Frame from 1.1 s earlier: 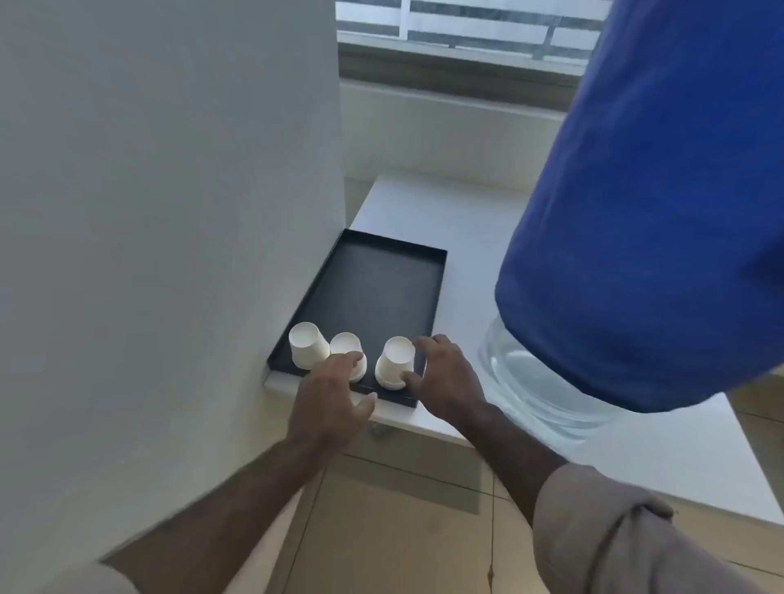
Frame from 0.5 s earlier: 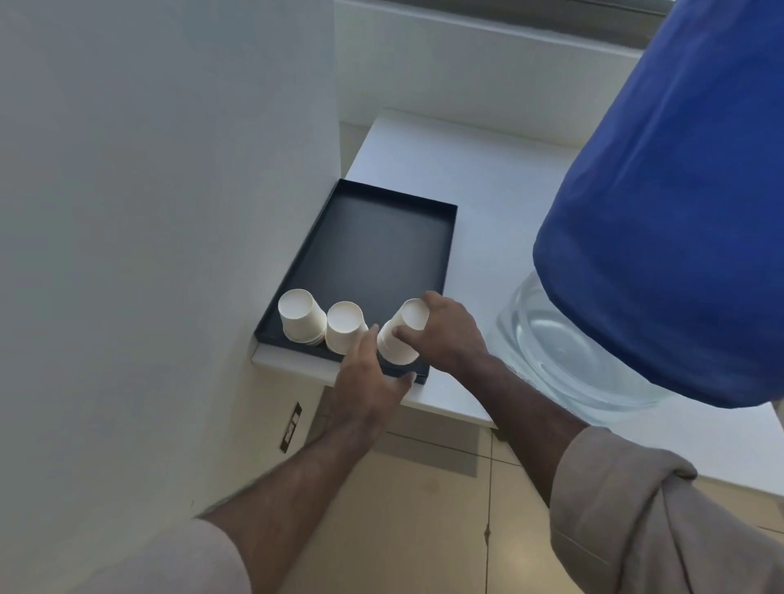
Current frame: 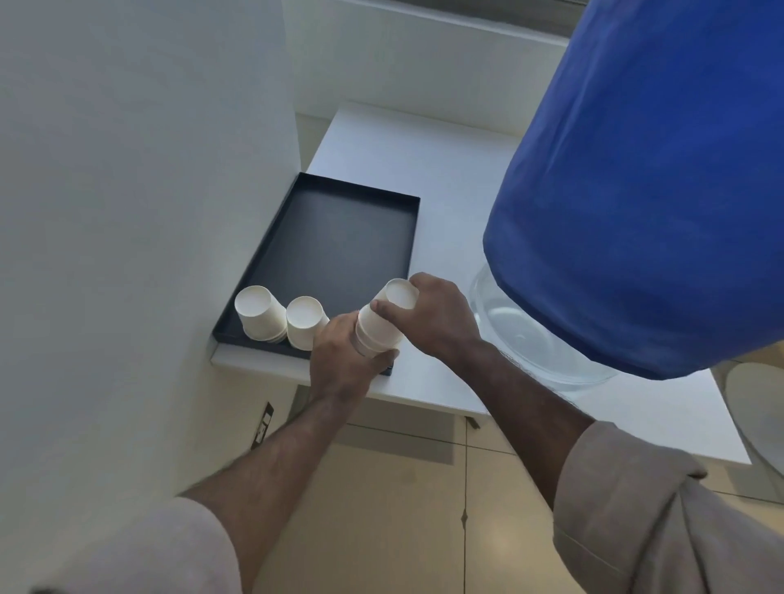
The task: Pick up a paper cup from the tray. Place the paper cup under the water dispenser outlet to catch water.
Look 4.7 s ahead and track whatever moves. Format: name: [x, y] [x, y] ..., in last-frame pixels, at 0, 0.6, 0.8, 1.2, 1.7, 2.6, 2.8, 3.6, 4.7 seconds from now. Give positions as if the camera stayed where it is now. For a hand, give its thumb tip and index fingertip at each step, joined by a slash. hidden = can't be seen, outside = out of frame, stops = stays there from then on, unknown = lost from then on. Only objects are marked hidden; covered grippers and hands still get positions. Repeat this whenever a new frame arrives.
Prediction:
white paper cup: [387, 310] [418, 287] [426, 304] [434, 375] [468, 458] [496, 438] [494, 439] stops
left hand: [394, 355]/[367, 327] [377, 348]/[350, 338] [370, 351]/[352, 343] [441, 392]/[424, 366] [486, 491]/[464, 438] [512, 459]/[487, 424] [508, 459]/[486, 425] stops
right hand: [375, 294]/[407, 298] [408, 300]/[448, 281] [414, 327]/[456, 306] [422, 410]/[451, 378] [533, 480]/[536, 455] [542, 439]/[536, 428] [544, 422]/[532, 421] stops

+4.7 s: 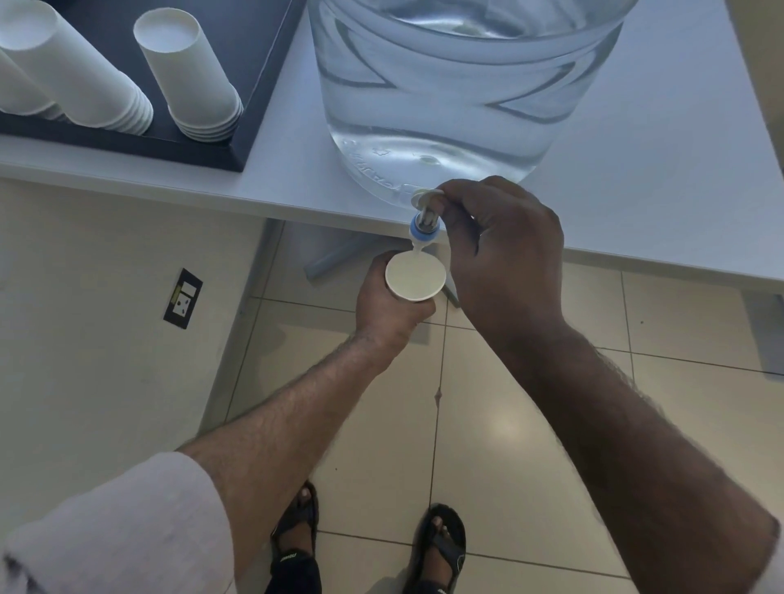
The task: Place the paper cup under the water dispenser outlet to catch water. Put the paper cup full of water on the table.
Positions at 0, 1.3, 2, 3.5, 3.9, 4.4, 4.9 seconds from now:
white paper cup: [415, 277] [414, 278] [418, 273] [602, 279] [778, 180] [720, 163] [690, 193]
white dispenser tap lever: [430, 206] [429, 207] [428, 227] stops
left hand: [435, 301]/[406, 262] [433, 305]/[404, 261] [438, 300]/[413, 257] [647, 324]/[602, 238] outside/[768, 137] [727, 207]/[696, 137] [705, 243]/[662, 151]
right hand: [445, 196]/[434, 202] [450, 198]/[433, 204] [455, 257]/[450, 226] [686, 261]/[626, 270] outside outside/[765, 159] [746, 202]/[720, 198]

